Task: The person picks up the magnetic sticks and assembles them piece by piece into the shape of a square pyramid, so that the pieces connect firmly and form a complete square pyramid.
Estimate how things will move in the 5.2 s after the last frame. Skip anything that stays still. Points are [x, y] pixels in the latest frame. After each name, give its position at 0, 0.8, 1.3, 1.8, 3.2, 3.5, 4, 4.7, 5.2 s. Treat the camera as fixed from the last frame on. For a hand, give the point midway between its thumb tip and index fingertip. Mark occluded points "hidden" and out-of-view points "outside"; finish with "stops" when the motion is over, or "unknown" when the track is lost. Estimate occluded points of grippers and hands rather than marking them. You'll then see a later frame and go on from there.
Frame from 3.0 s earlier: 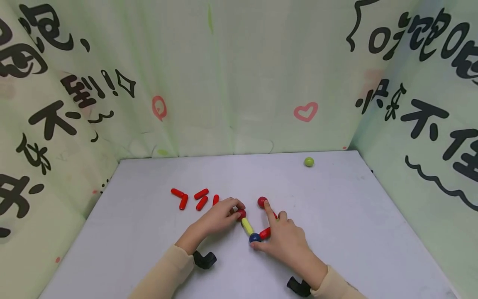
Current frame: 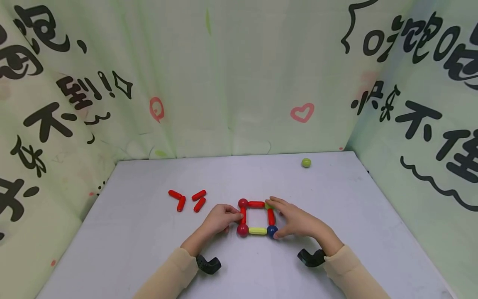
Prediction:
red magnetic stick: [175, 194] [175, 194] [174, 196] [174, 197] [252, 194] [259, 196] stops
left hand: [247, 214] [239, 207] [196, 190] [182, 195] [258, 193] [265, 195] [268, 195] [258, 198] [228, 199]

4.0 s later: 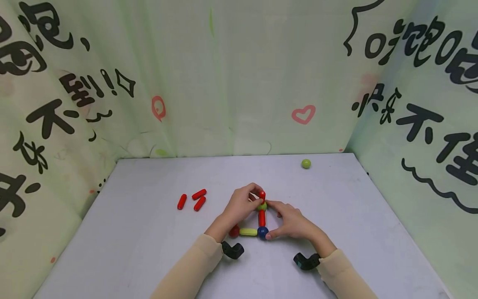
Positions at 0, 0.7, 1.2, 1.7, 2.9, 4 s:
red magnetic stick: [199, 203] [199, 203] [200, 202] [201, 201] [219, 203] [261, 224]
left hand: [269, 195] [258, 197] [228, 198] [211, 199] [228, 201] [270, 221]

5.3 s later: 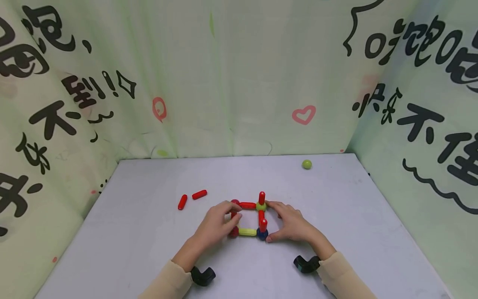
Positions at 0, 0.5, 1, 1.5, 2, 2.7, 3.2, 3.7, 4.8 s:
red magnetic stick: [182, 202] [185, 202] [187, 202] [197, 204] [223, 216] [232, 223] stops
red magnetic stick: [199, 194] [199, 194] [199, 194] [199, 194] [199, 194] [199, 194] [199, 194] hidden [210, 204]
left hand: [247, 211] [198, 196] [196, 200] [208, 204] [233, 214] [242, 223] [238, 221] [221, 201] [220, 204]

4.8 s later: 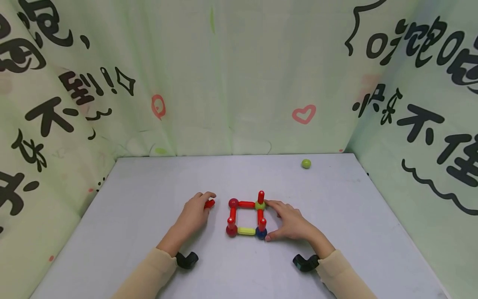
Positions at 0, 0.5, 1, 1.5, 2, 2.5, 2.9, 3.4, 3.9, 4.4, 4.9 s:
red magnetic stick: [261, 197] [261, 197] [261, 197] [261, 197] [261, 197] [260, 194] [257, 192] [252, 199] stops
red magnetic stick: [262, 224] [262, 224] [262, 224] [262, 224] [262, 224] [262, 224] [262, 224] [262, 224] [262, 224] [261, 215] [255, 208]
red magnetic stick: [231, 223] [231, 223] [231, 223] [231, 223] [231, 223] [231, 223] [231, 223] [231, 223] [231, 223] [233, 218] [239, 212]
red magnetic stick: [209, 203] [223, 199] [228, 193] [232, 195] [232, 194] [233, 193] [237, 192] [241, 198] stops
left hand: [220, 203] [232, 199] [237, 191] [240, 192] [240, 196] [240, 194] [245, 193] [248, 198] [236, 208] [240, 219] [244, 215]
right hand: [270, 217] [270, 217] [270, 217] [270, 217] [271, 214] [271, 194] [262, 194] [258, 199] [271, 202] [268, 219] [264, 213]

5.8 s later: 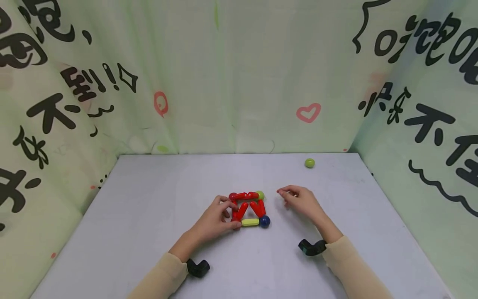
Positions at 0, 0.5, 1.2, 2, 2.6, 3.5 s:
green magnetic ball: [309, 163] [310, 163] [299, 166] [253, 190] [248, 194] [250, 198]
left hand: [247, 215] [244, 216] [243, 215] [244, 216] [247, 210] [252, 201]
right hand: [284, 191] [312, 163] [302, 166] [258, 188] [259, 196] [259, 199]

